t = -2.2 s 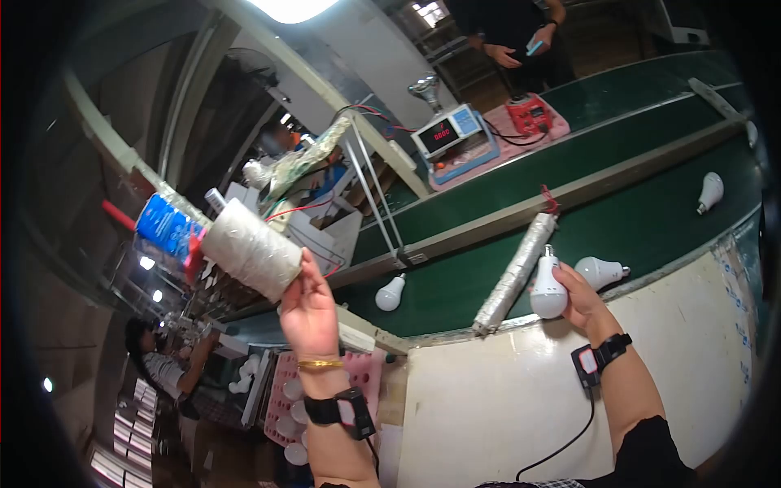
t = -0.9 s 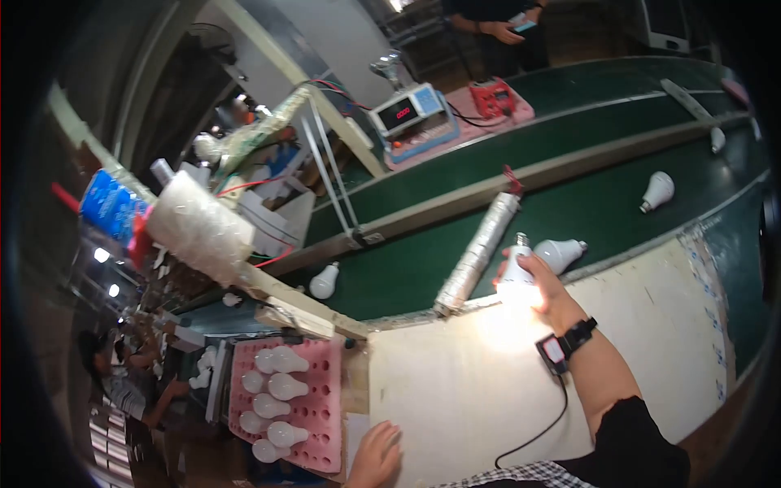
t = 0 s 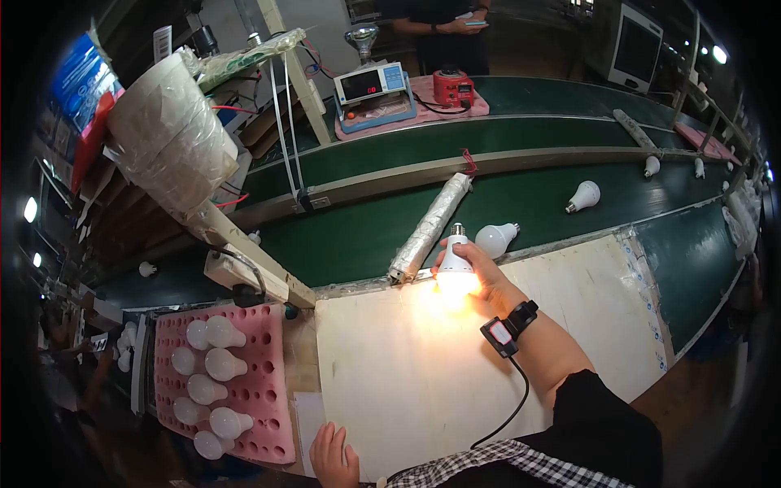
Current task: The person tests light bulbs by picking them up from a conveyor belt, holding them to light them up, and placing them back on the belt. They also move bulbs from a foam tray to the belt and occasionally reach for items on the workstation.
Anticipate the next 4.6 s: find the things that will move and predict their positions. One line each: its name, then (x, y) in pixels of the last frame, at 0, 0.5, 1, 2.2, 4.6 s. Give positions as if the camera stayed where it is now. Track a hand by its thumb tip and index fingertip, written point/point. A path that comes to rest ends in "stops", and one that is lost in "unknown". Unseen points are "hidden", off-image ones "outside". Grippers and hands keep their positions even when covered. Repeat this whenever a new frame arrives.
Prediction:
white light bulb: (456, 266) (443, 308) (346, 222) stops
white light bulb: (495, 239) (495, 239) (495, 239) (447, 286) hidden
right hand: (456, 246)/(443, 244) (444, 284)/(432, 283) (436, 224)/(431, 199) (473, 267)/(457, 259) unknown

